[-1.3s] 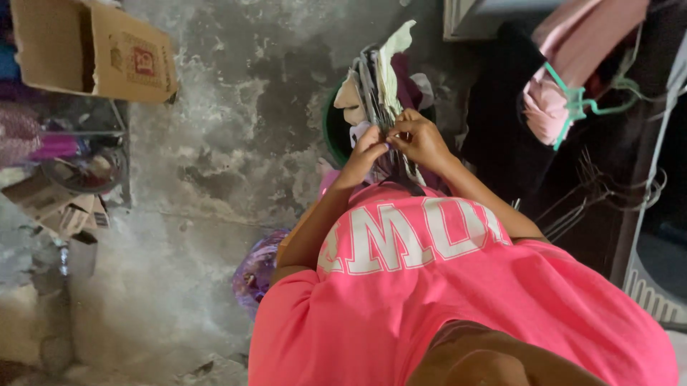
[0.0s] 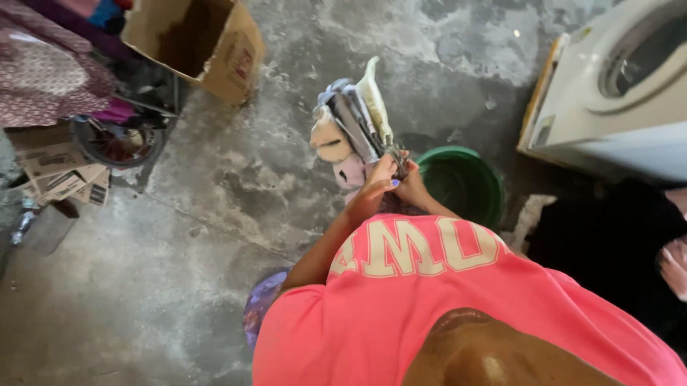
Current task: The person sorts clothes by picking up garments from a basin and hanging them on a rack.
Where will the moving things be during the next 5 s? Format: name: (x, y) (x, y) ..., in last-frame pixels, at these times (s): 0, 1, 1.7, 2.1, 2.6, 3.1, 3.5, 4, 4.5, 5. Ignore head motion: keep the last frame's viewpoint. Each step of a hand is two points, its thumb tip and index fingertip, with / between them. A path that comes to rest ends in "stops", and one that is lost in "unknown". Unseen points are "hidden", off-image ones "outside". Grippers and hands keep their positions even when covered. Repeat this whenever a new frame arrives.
bunch of clothes on wire hangers: (356, 129) outside outside outside outside outside outside outside outside outside
left hand: (394, 182)/(408, 153) outside outside outside outside outside outside outside outside outside
right hand: (386, 180)/(391, 164) outside outside outside outside outside outside outside outside outside

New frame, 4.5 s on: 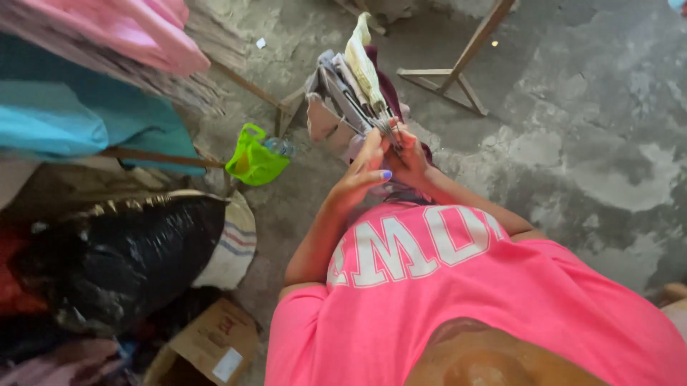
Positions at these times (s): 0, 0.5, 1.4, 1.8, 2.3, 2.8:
bunch of clothes on wire hangers: (356, 99) (343, 139) (333, 124) (314, 137) (333, 42) outside
left hand: (387, 176)/(399, 119) (385, 205)/(393, 153) (367, 170)/(377, 123) (354, 160)/(359, 113) (377, 26)/(381, 3) outside
right hand: (388, 147)/(385, 138) (382, 178)/(383, 169) (371, 167)/(375, 161) (365, 160)/(366, 158) (382, 87)/(385, 88) (352, 2)/(352, 4)

